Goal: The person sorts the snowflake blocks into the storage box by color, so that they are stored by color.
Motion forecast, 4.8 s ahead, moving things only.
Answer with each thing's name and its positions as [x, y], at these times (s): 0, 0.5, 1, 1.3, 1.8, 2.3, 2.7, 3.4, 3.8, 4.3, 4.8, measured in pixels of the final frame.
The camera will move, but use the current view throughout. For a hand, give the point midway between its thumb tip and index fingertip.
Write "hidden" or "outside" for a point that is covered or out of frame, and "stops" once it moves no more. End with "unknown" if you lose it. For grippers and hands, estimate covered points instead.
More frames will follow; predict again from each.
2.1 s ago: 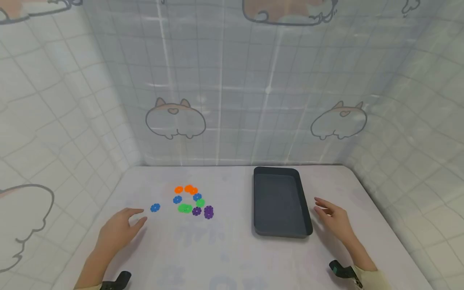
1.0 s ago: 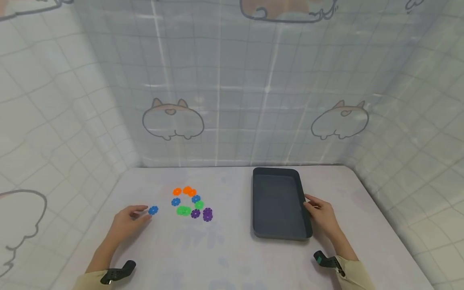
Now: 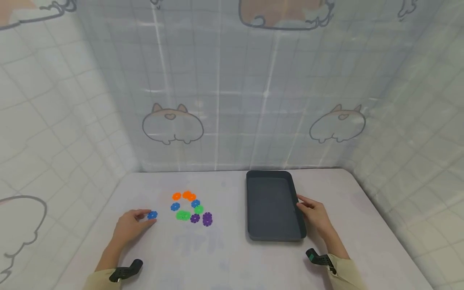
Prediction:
blue snowflake block: [152, 215] [153, 214] [180, 200] [208, 191] [245, 178] [268, 175] [272, 177] [278, 179] stops
left hand: [145, 219] [145, 217] [169, 199] [198, 190] [236, 177] [260, 173] [264, 174] [270, 177] stops

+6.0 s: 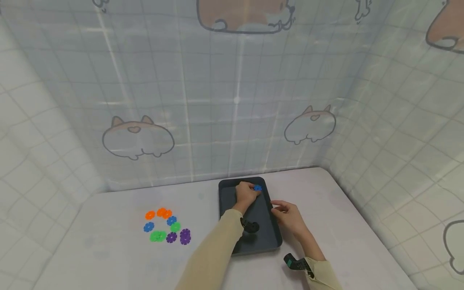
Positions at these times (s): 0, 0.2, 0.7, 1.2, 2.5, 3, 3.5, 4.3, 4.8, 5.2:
blue snowflake block: [149, 227] [149, 227] [149, 227] [149, 227] [149, 227] [149, 227] [148, 227] [155, 218] [192, 206] [213, 200]
left hand: [253, 190] [252, 189] [252, 188] [248, 186] [144, 225] [135, 229] [138, 230] [145, 219] [183, 206] [204, 200]
right hand: [266, 208] [266, 208] [266, 209] [266, 210] [267, 212] [267, 216] stops

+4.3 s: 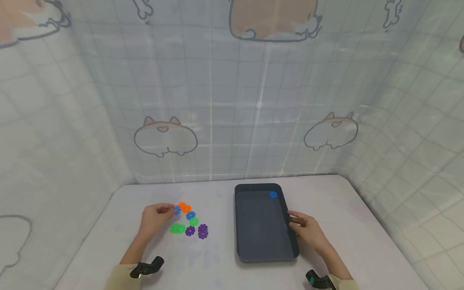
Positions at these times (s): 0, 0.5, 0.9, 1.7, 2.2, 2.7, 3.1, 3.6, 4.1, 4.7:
blue snowflake block: [177, 210] [212, 202] [232, 198] [263, 192] [268, 186] [267, 189] stops
left hand: [167, 211] [202, 202] [224, 197] [256, 191] [262, 185] [259, 188] [259, 189] stops

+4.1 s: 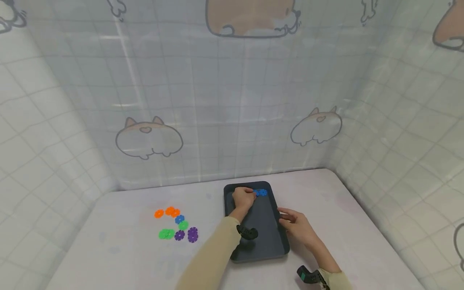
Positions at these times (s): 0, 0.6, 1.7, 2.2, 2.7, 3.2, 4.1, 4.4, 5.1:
left hand: [249, 193] [249, 194] [249, 193] [247, 186] [224, 183] [191, 198] [175, 215] [173, 217] [170, 220]

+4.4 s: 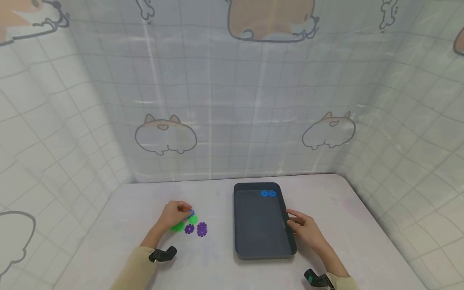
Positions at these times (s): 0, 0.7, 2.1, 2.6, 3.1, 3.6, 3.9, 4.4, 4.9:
blue snowflake block: [191, 213] [189, 213] [227, 199] [249, 196] [258, 192] stops
left hand: [184, 213] [181, 216] [218, 199] [239, 196] [250, 191] stops

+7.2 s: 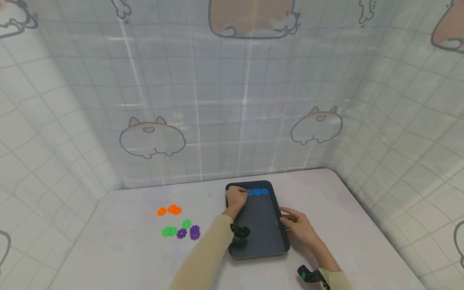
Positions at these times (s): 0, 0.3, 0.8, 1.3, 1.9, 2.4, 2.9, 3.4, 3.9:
purple snowflake block: [181, 234] [181, 234] [181, 234] [181, 234] [181, 234] [180, 233] [182, 233] [197, 225] [219, 220]
left hand: [240, 193] [241, 189] [221, 198] [186, 218] [169, 236] [173, 236] [173, 235] [187, 226] [210, 220]

